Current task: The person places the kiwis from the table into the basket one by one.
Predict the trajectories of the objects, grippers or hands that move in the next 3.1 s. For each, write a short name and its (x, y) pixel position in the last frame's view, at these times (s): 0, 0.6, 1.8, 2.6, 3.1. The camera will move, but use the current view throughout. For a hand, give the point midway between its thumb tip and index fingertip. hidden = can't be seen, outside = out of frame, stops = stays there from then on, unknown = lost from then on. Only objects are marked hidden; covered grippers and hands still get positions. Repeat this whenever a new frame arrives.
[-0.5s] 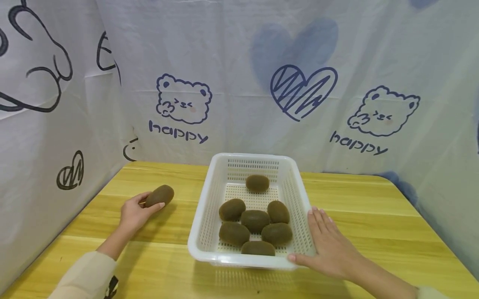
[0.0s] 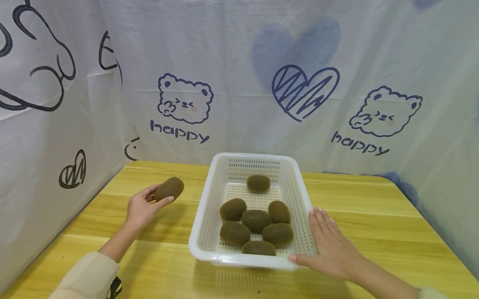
brown kiwi: (170, 189) (189, 182) (228, 181) (231, 190) (230, 191)
left hand: (169, 188) (187, 181) (228, 180) (228, 189) (229, 190)

